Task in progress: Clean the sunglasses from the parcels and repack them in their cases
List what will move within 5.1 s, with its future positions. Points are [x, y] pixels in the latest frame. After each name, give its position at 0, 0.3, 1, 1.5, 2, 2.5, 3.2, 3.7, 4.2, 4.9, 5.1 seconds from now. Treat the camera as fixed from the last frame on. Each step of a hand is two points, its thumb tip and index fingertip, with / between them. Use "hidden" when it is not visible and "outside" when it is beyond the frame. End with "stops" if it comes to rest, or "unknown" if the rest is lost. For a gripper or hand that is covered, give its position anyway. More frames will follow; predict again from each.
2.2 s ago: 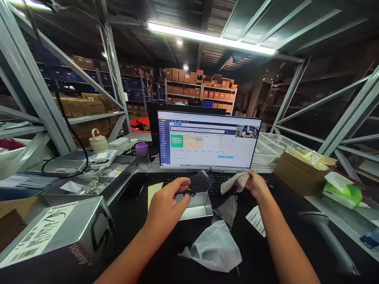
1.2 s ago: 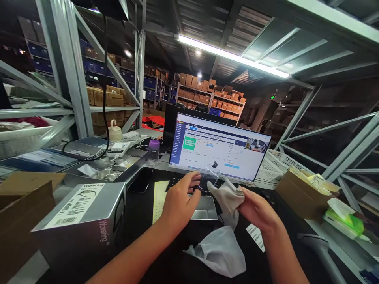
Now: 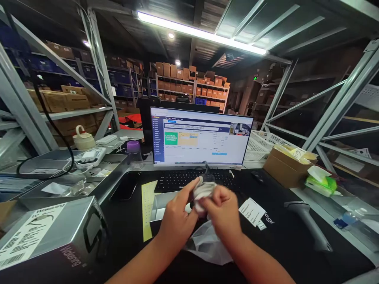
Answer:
dark-framed sunglasses: [204, 186] [210, 198] [207, 186] [208, 187] [206, 187] [198, 187] [199, 213] [200, 218] [194, 221] stops
light grey cleaning cloth: [204, 194] [218, 202] [204, 197] [203, 198] [201, 199] [202, 198] [212, 212] [205, 227] [204, 229] [205, 220] [197, 217]
left hand: [194, 204]/[200, 181] [198, 209]/[208, 183] [190, 204]/[200, 177] [190, 204]/[201, 177] [189, 204]/[204, 177] [181, 190]/[190, 176] [187, 204]/[200, 192] [195, 207]/[203, 204] [190, 207]/[199, 203] [186, 205]/[196, 200] [193, 207]/[199, 204]
right hand: [203, 194]/[223, 207] [213, 184]/[229, 196] [204, 196]/[221, 209] [203, 198]/[220, 212] [200, 196]/[217, 209] [212, 187]/[228, 192] [223, 217]/[236, 218] [216, 221]/[226, 219] [214, 222]/[223, 217] [216, 219]/[226, 216] [210, 212]/[218, 214]

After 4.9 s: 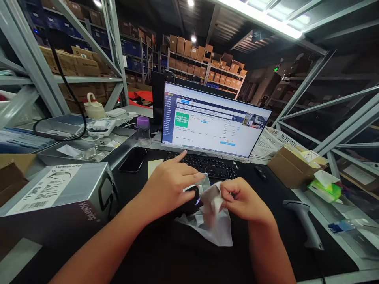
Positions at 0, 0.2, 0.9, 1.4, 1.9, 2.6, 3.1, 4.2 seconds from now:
dark-framed sunglasses: [200, 199] [200, 199] [203, 199] [204, 199] [203, 198] [202, 201] [197, 200] [218, 174]
light grey cleaning cloth: [212, 201] [205, 198] [217, 212] [218, 214] [217, 210] [214, 215] [213, 220] [215, 195]
left hand: [196, 184]/[206, 182] [202, 188]/[208, 186] [199, 187]/[210, 186] [197, 185]/[207, 181] [193, 183]/[206, 179] [197, 187]/[210, 185] [189, 188]/[208, 184] [200, 194]/[215, 180]
right hand: [222, 202]/[234, 202] [217, 196]/[226, 199] [230, 208]/[242, 204] [228, 211]/[243, 206] [230, 208]/[243, 208] [226, 212]/[233, 216] [227, 219]/[239, 223] [222, 201]/[234, 206]

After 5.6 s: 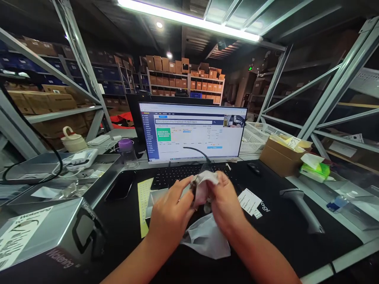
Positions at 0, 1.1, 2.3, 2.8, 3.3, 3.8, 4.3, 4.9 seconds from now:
dark-framed sunglasses: [201, 177] [200, 186] [192, 183] [190, 192] [192, 207] [196, 212] [197, 215] [197, 223]
light grey cleaning cloth: [204, 187] [202, 192] [188, 197] [216, 187] [213, 205] [203, 219] [207, 224] [219, 226]
left hand: [191, 198]/[194, 196] [186, 205]/[192, 211] [181, 199]/[182, 196] [174, 193]/[182, 193] [182, 208]/[190, 212] [192, 217]/[190, 222] [192, 222]/[189, 225] [194, 226]/[191, 235]
right hand: [205, 181]/[219, 189] [205, 182]/[218, 197] [188, 206]/[207, 214] [221, 183]/[242, 180] [221, 206]/[235, 199] [217, 216]/[224, 208] [215, 220]/[223, 210] [229, 226]/[242, 216]

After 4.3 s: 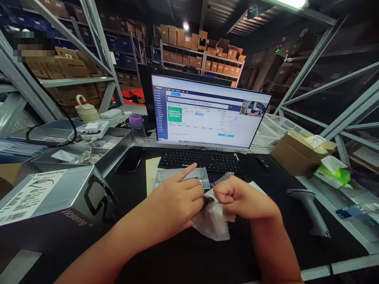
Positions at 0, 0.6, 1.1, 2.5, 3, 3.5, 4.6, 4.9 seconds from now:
dark-framed sunglasses: [204, 200] [205, 209] [205, 200] [212, 209] [209, 193] [208, 192] [205, 208] [208, 207]
light grey cleaning cloth: [214, 211] [227, 216] hidden [230, 221] [249, 167] hidden [214, 211] [231, 220]
left hand: [198, 206]/[196, 209] [203, 211]/[198, 219] [191, 202]/[187, 206] [207, 214]/[202, 220] [192, 196]/[191, 201] [190, 195]/[192, 198] [201, 209]/[199, 214] [195, 214]/[187, 222]
right hand: [223, 209]/[234, 201] [238, 217]/[255, 211] unknown

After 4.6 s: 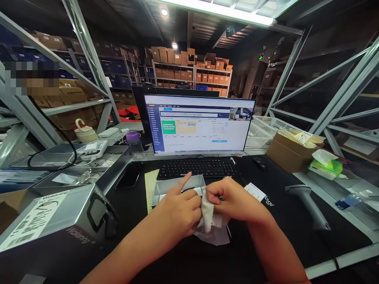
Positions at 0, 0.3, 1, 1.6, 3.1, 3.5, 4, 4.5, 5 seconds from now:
dark-framed sunglasses: [201, 211] [202, 210] [200, 209] [195, 182] [208, 169] [205, 167] [209, 177] [210, 176] [200, 173]
light grey cleaning cloth: [208, 213] [225, 220] [223, 208] [254, 177] [205, 180] [198, 183] [213, 177] [218, 176] [198, 186]
left hand: [198, 214]/[196, 218] [192, 218]/[184, 226] [190, 211]/[182, 219] [178, 192]/[176, 192] [201, 196]/[207, 188] [201, 196]/[202, 184] [200, 192]/[204, 190] [198, 193]/[203, 193] [191, 194]/[197, 186]
right hand: [218, 205]/[223, 203] [230, 213]/[240, 204] [229, 207]/[242, 197] [248, 180]/[274, 180] [211, 183]/[228, 187] [204, 191]/[221, 199] [218, 172]/[233, 181] [222, 167]/[236, 180] [196, 197]/[214, 214]

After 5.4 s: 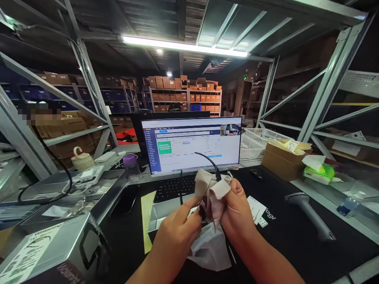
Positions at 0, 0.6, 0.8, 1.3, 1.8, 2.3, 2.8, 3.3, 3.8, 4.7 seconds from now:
dark-framed sunglasses: [204, 196] [189, 188] [189, 190] [206, 180] [187, 226] [187, 234] [194, 227] [177, 193] [184, 193] [190, 190]
light grey cleaning cloth: [211, 193] [194, 209] [194, 207] [213, 193] [192, 245] [203, 243] [210, 232] [217, 180] [186, 205] [191, 202]
left hand: [195, 216]/[202, 215] [186, 211]/[189, 199] [193, 216]/[192, 194] [175, 217]/[180, 205] [183, 230]/[198, 209] [179, 221]/[191, 214] [183, 221]/[195, 212] [160, 195]/[165, 188] [176, 210]/[177, 192] [183, 208]/[185, 191]
right hand: [218, 183]/[234, 198] [200, 217]/[209, 231] [200, 211]/[206, 221] [215, 188]/[228, 190] [200, 233]/[211, 235] [214, 239]/[223, 228] [215, 233]/[231, 222] [216, 180]/[233, 184] [185, 211]/[197, 224] [190, 207]/[202, 216]

